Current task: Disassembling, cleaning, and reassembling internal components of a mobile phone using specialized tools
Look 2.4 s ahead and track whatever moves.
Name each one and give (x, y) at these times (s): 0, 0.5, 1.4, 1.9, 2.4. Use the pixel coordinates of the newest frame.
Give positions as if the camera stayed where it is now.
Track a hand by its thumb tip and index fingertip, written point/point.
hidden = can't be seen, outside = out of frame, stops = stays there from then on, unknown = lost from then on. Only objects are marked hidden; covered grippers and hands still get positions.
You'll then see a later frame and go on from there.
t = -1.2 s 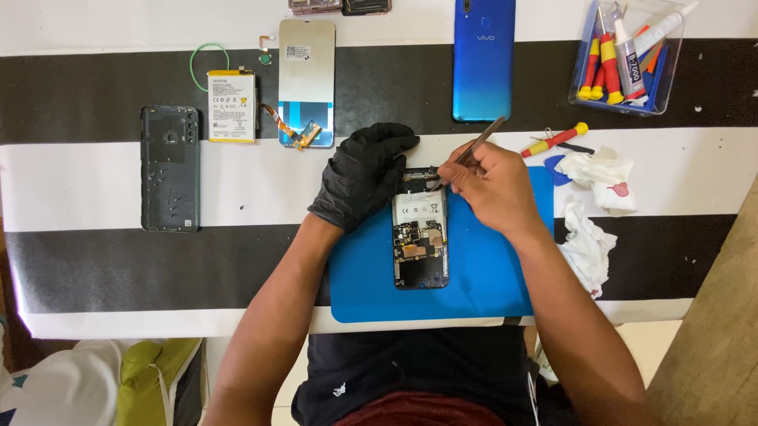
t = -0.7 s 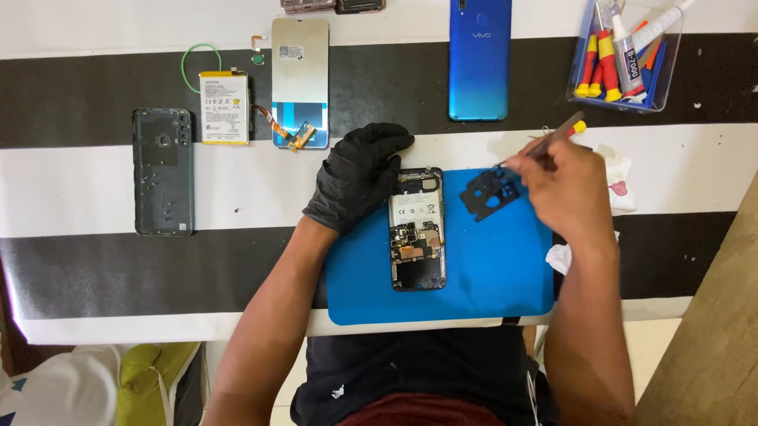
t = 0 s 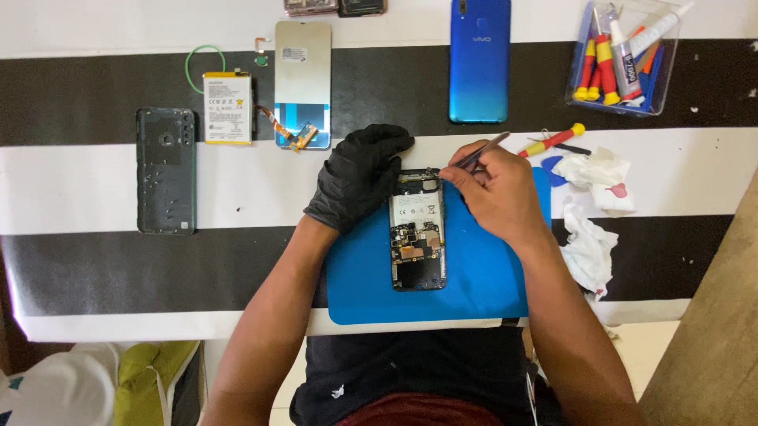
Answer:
metal tweezers: (475, 155) (476, 151) (563, 141) (595, 180) (579, 189)
narrow black phone speaker module: (417, 185) (417, 185) (482, 163) (524, 184) (500, 192)
right hand: (444, 166)/(450, 161) (446, 165)/(453, 161) (533, 145)/(534, 150) (563, 172)/(570, 172) (539, 187)/(548, 178)

